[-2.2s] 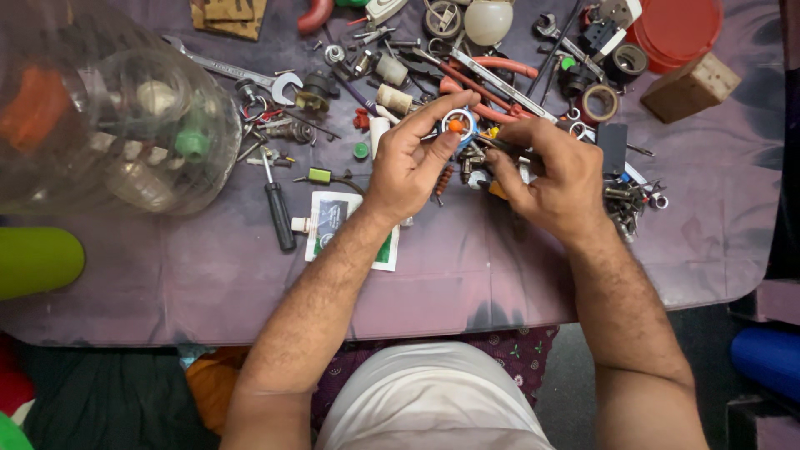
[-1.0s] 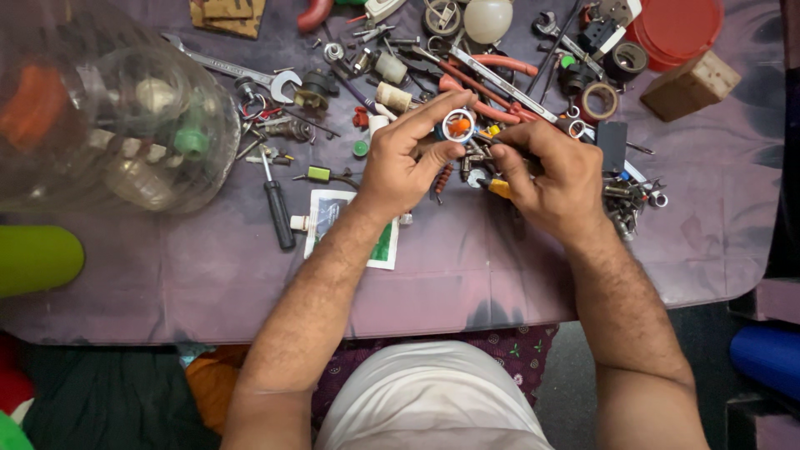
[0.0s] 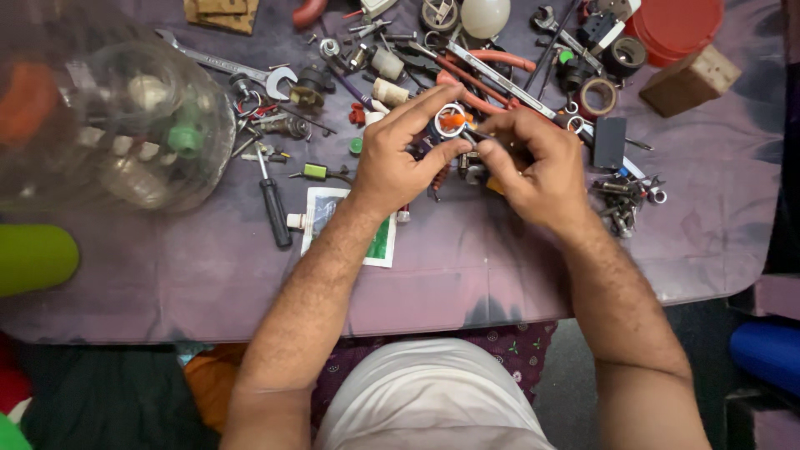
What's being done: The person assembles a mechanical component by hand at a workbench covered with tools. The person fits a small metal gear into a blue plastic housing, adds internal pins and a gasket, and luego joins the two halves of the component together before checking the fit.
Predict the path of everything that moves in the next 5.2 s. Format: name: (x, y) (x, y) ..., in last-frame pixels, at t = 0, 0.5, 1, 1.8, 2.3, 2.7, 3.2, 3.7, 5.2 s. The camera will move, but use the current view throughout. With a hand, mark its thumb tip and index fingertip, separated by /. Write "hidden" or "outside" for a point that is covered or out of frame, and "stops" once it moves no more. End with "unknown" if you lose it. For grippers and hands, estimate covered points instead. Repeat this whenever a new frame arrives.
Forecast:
blue plastic housing with white ring and orange stem: (451, 121) (454, 123) (443, 115) (454, 105) (454, 112) stops
left hand: (468, 147)/(455, 86) (471, 153)/(457, 87) (472, 149)/(448, 84) (458, 133)/(445, 79) (457, 138)/(448, 89) stops
right hand: (491, 136)/(489, 135) (490, 138)/(491, 134) (498, 136)/(501, 118) (489, 136)/(487, 117) (487, 135)/(493, 120) (492, 135)/(490, 133) (490, 140)/(503, 134) (489, 143)/(493, 130) (492, 139)/(494, 144)

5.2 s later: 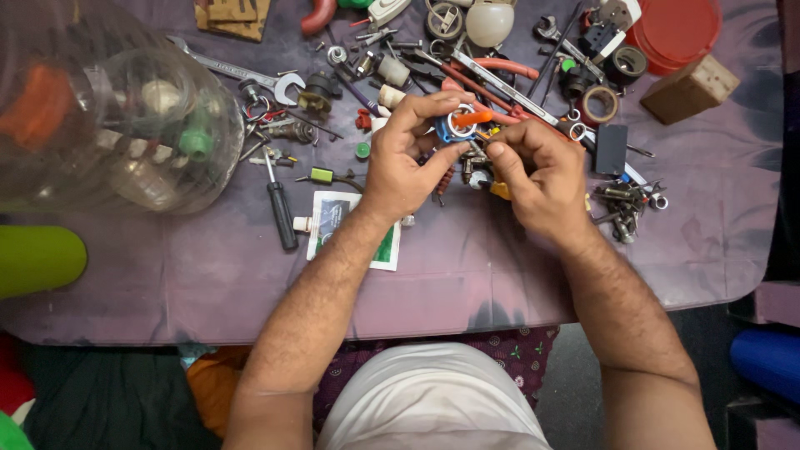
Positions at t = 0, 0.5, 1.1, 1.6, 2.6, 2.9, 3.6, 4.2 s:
blue plastic housing with white ring and orange stem: (461, 122) (458, 124) (456, 126) (452, 122) (481, 146) (487, 140) (491, 142) (482, 143)
left hand: (465, 147)/(456, 106) (465, 149)/(450, 102) (460, 147)/(450, 110) (473, 151)/(453, 95) (485, 165)/(475, 116) (469, 144)/(483, 111) (483, 161)/(486, 110) (469, 148)/(488, 112)
right hand: (496, 145)/(498, 150) (496, 154)/(505, 137) (498, 142)/(498, 151) (500, 145)/(503, 134) (499, 138)/(513, 126) (508, 138)/(521, 129) (518, 140)/(523, 132) (482, 164)/(509, 120)

